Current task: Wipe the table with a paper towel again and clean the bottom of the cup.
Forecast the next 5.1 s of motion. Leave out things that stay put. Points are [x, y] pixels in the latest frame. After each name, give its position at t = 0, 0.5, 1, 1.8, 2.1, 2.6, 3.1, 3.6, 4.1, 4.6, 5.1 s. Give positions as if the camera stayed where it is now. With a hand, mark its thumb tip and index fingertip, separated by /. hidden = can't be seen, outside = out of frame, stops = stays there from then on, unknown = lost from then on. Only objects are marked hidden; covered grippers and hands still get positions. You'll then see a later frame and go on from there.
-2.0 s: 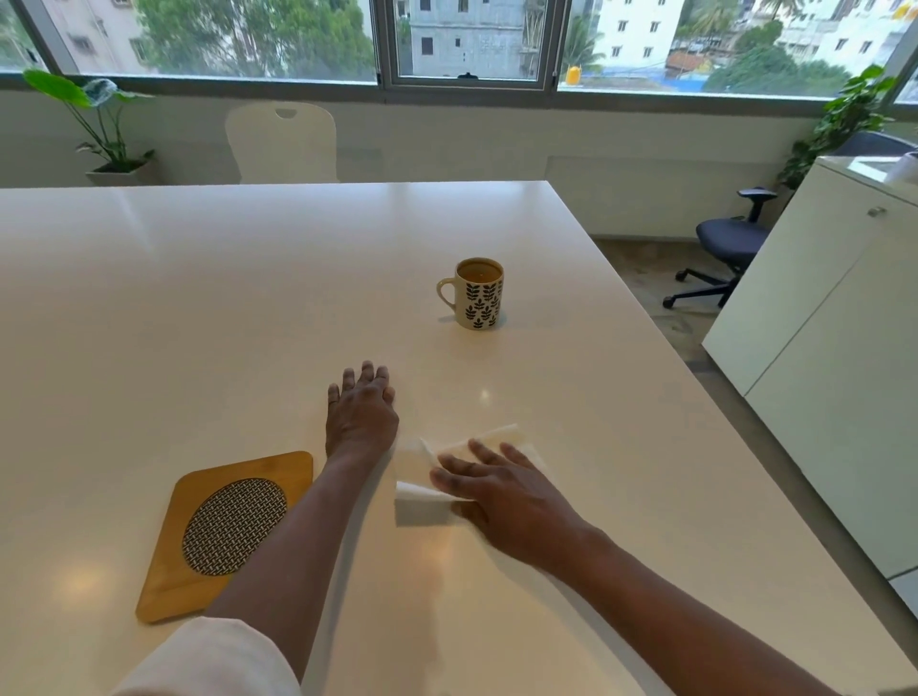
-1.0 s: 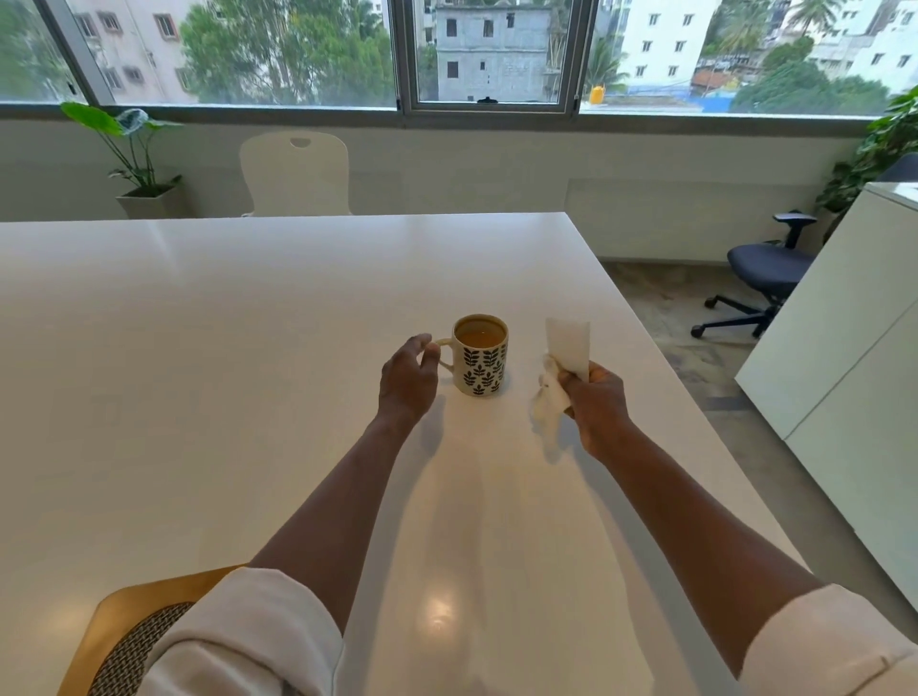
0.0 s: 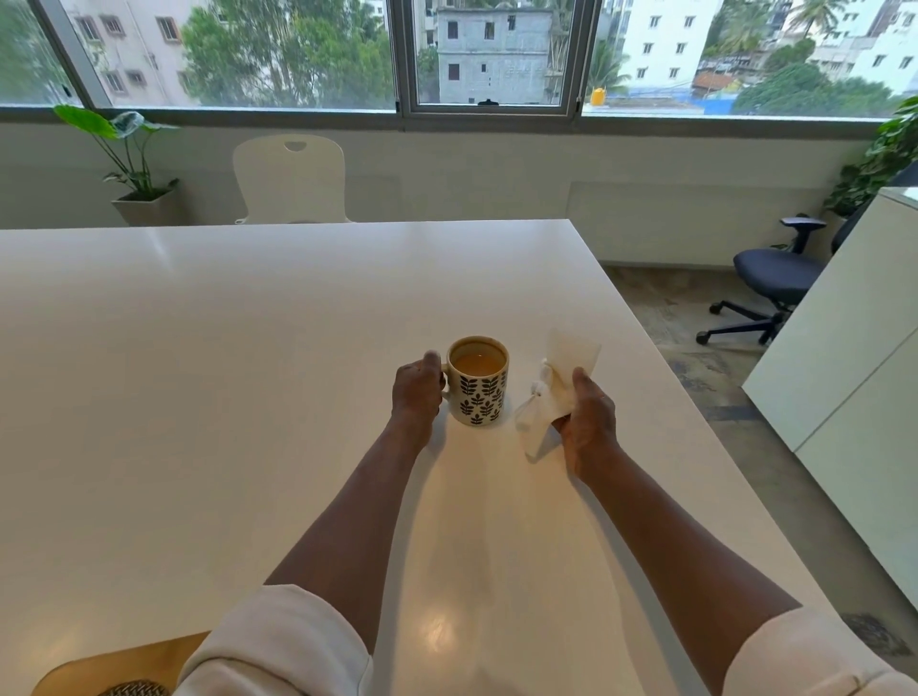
leaf-patterned mug: [478, 380] [481, 343] [499, 336] [481, 334] [469, 339] [475, 345] [424, 364] [409, 369] [407, 368] [416, 362] [426, 369]
white paper towel: [559, 385] [539, 376] [509, 388] [468, 420] [486, 434] [508, 410] [503, 354] [480, 358] [447, 407] [402, 530] [513, 406]
left hand: [433, 358]/[440, 381] [431, 318]/[438, 343] [446, 306]/[456, 329] [424, 303]/[438, 331] [412, 309]/[427, 336] [416, 318]/[424, 345] [369, 342]/[375, 368] [357, 349]/[365, 374] [353, 348]/[363, 373] [364, 341]/[372, 365] [374, 344]/[382, 369]
right hand: [574, 371]/[554, 371] [546, 376]/[536, 367] [529, 368]/[505, 351] [495, 389]/[465, 383] [499, 400]/[475, 389] [508, 381]/[493, 363] [505, 350]/[502, 341] [487, 379]/[483, 357] [460, 425]/[441, 394] [447, 533]/[412, 527] [539, 388]/[522, 391]

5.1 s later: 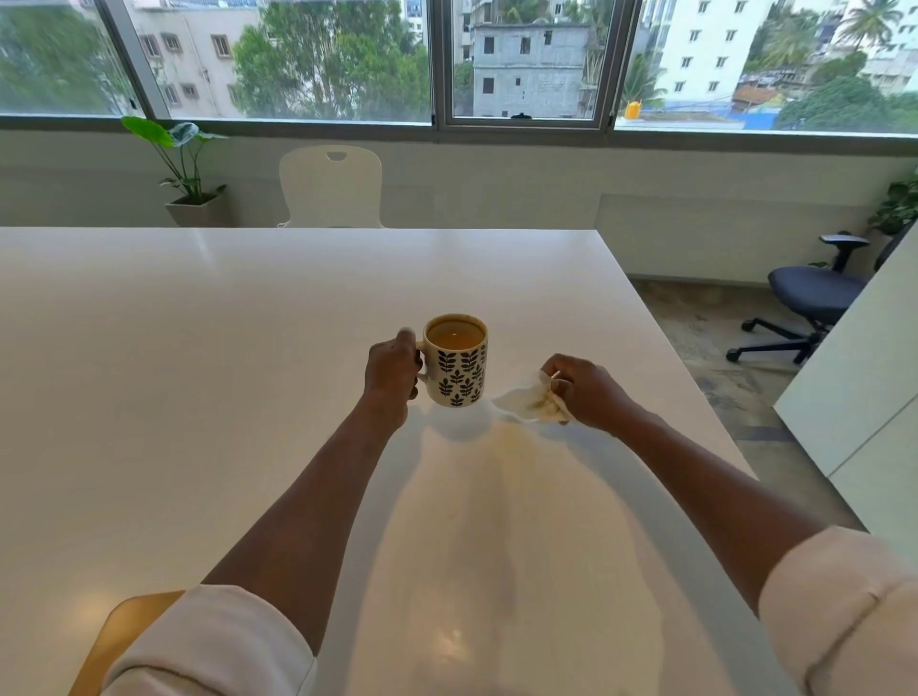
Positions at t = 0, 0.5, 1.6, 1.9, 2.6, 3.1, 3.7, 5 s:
leaf-patterned mug: [455, 360] [456, 370] [480, 362] [485, 374] [504, 385] stops
white paper towel: [534, 402] [511, 390] [457, 567] [554, 433] [572, 397] [571, 403] [548, 432] outside
left hand: [408, 337]/[414, 359] [409, 346]/[415, 370] [433, 342]/[443, 361] [439, 352]/[447, 373] [460, 362]/[466, 383] [460, 361]/[472, 384] [419, 428]/[427, 421] [391, 513]/[377, 471]
right hand: [560, 385]/[543, 388] [540, 387]/[532, 390] [476, 546]/[468, 550] [543, 448]/[538, 440] [569, 398]/[564, 390] [569, 401]/[565, 397] [550, 442]/[547, 446] outside

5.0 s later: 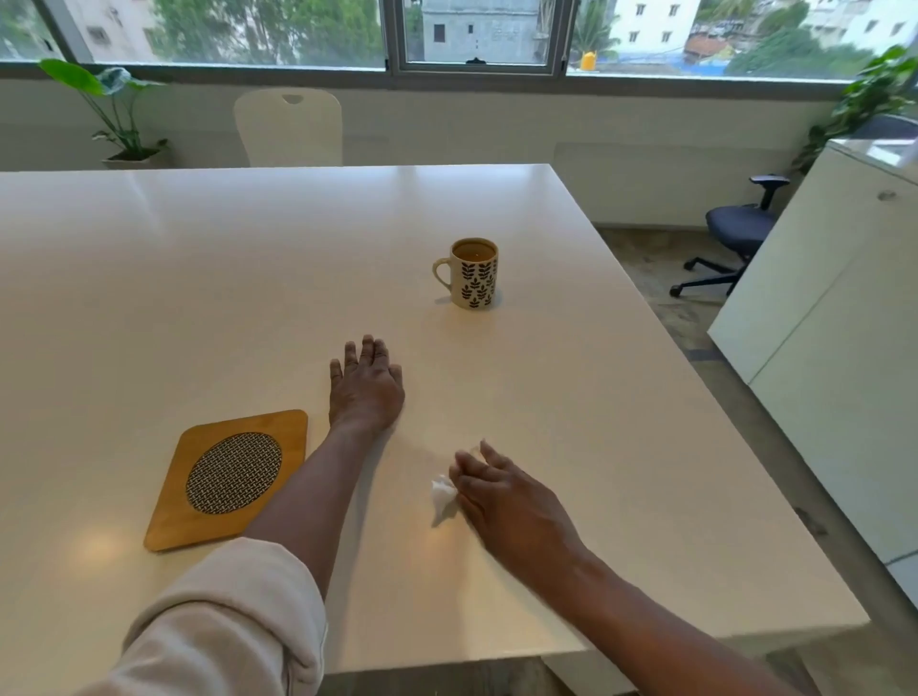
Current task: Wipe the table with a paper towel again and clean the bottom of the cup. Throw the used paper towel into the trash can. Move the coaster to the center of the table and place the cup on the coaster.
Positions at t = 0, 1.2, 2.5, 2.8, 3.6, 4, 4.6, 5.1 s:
white paper towel: [445, 494] [432, 482] [841, 510] [883, 511] [737, 616] [702, 630] stops
left hand: [390, 364]/[374, 340] [402, 381]/[397, 357] outside/[896, 512] outside [754, 593]/[738, 570] [726, 571]/[715, 549] [801, 549]/[775, 514] [886, 430]/[865, 387]
right hand: [459, 494]/[453, 474] [470, 493]/[443, 493] [915, 524]/outside outside [800, 619]/[800, 614] [766, 606]/[754, 593] [804, 548]/[801, 539] [895, 405]/[884, 395]

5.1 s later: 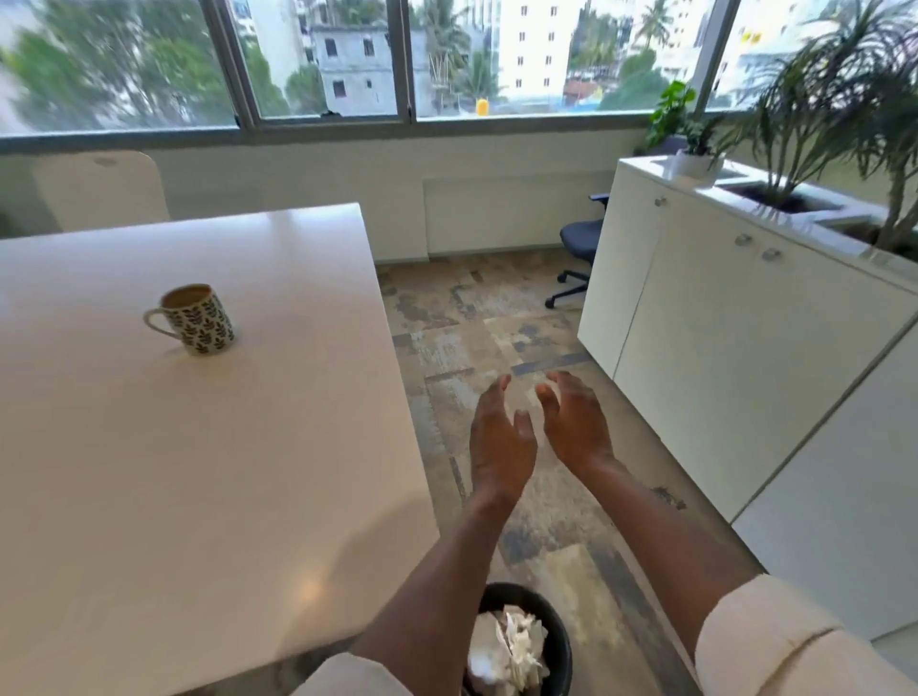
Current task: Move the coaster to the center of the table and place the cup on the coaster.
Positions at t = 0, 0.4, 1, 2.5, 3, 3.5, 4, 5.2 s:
square wooden coaster with patterned circle: outside outside outside outside outside [38, 490] [154, 456] [161, 457]
left hand: [519, 410]/[506, 374] [368, 337]/[353, 299] [44, 405]/[30, 364] outside outside outside [99, 511]/[56, 425] [104, 498]/[81, 425]
right hand: [542, 386]/[548, 377] [417, 327]/[427, 312] [119, 376]/[142, 352] outside outside [14, 558]/[79, 417] [152, 509]/[190, 388] [159, 472]/[200, 386]

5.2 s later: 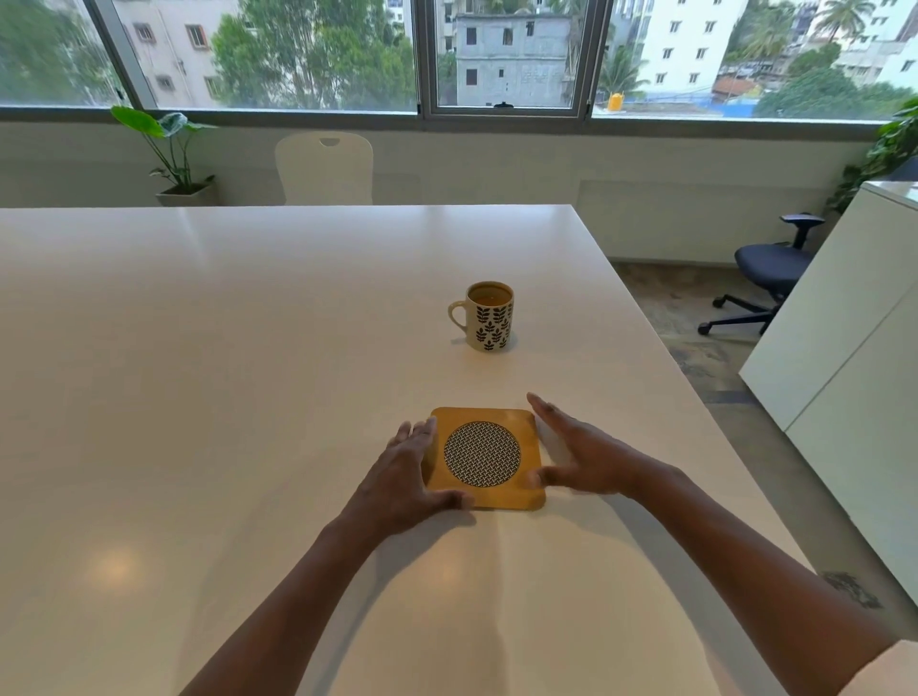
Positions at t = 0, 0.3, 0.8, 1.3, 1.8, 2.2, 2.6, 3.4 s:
leaf-patterned mug: [489, 317] [489, 317] [489, 317] [489, 317] [489, 315] [487, 306] [486, 325] [477, 421]
left hand: [479, 495]/[430, 411] [450, 387]/[424, 355] [453, 309]/[445, 301] [457, 297]/[462, 308] [451, 290]/[462, 314] [447, 281]/[458, 306] [439, 295]/[451, 324] [420, 383]/[431, 422]
right hand: [523, 480]/[529, 393] [527, 393]/[539, 356] [524, 371]/[540, 345] [529, 393]/[546, 363] [535, 391]/[547, 360] [535, 390]/[547, 361] [534, 390]/[547, 363] [539, 394]/[549, 370]

